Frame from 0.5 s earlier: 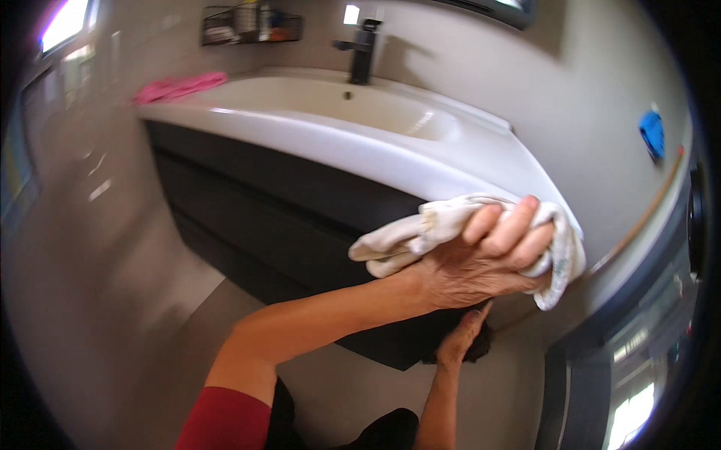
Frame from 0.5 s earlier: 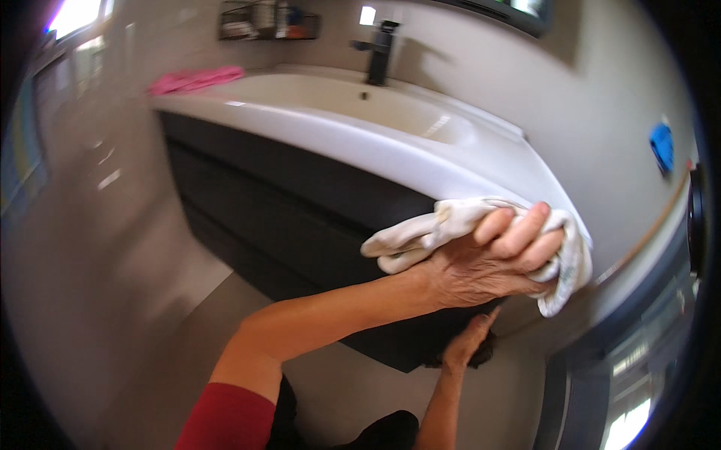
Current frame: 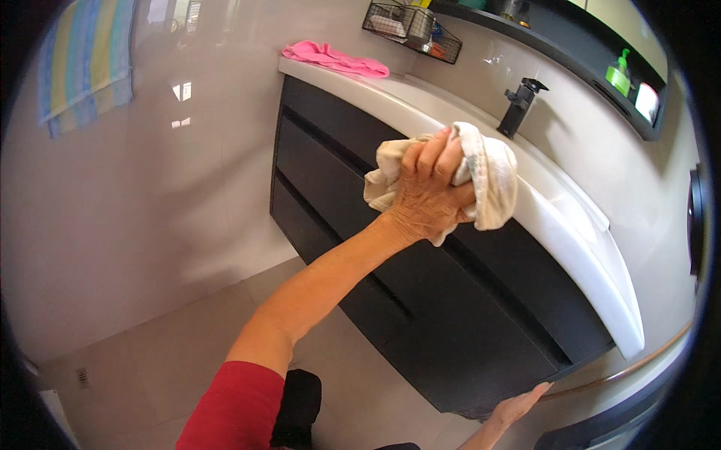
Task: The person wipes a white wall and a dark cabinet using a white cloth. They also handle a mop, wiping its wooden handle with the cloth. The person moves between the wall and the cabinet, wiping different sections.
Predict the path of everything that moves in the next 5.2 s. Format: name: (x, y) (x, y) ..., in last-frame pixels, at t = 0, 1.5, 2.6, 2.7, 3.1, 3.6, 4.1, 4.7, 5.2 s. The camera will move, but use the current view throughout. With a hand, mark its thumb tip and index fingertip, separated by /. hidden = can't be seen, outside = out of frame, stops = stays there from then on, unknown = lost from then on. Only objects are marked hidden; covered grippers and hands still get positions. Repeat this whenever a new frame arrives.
white cloth: (453, 178) (343, 184) (416, 300) (412, 293) (313, 237) (260, 209) (291, 279) (379, 322) (361, 362)
left hand: (481, 202)/(482, 173) (359, 187)/(342, 161) (437, 324)/(442, 302) (434, 313)/(438, 291) (334, 242)/(314, 223) (267, 195)/(253, 189) (296, 269)/(282, 265) (411, 338)/(390, 315) (368, 375)/(367, 358)
right hand: (547, 385)/(552, 378) (555, 395)/(552, 375) (555, 388)/(554, 383) (555, 390)/(555, 384) (547, 401)/(544, 383) (524, 414)/(537, 399) (531, 424)/(542, 415) (528, 399)/(535, 385) (379, 417)/(384, 411)

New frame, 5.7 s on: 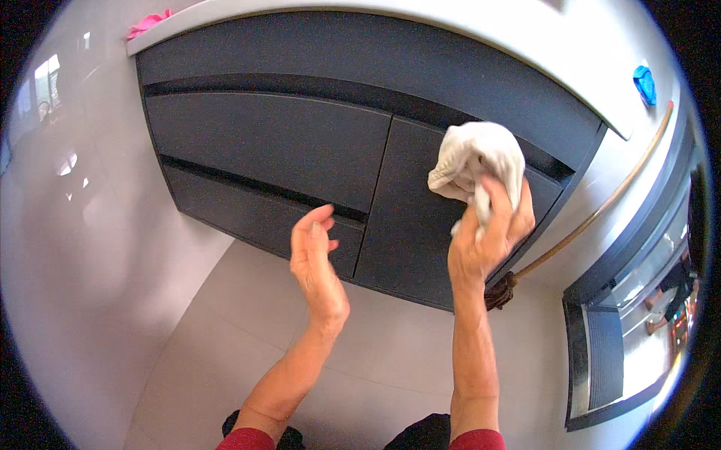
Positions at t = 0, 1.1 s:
white cloth: (479, 166) (418, 138)
left hand: (324, 231)/(333, 208) (388, 267)/(378, 226)
right hand: (471, 204)/(479, 186) (436, 171)/(435, 123)

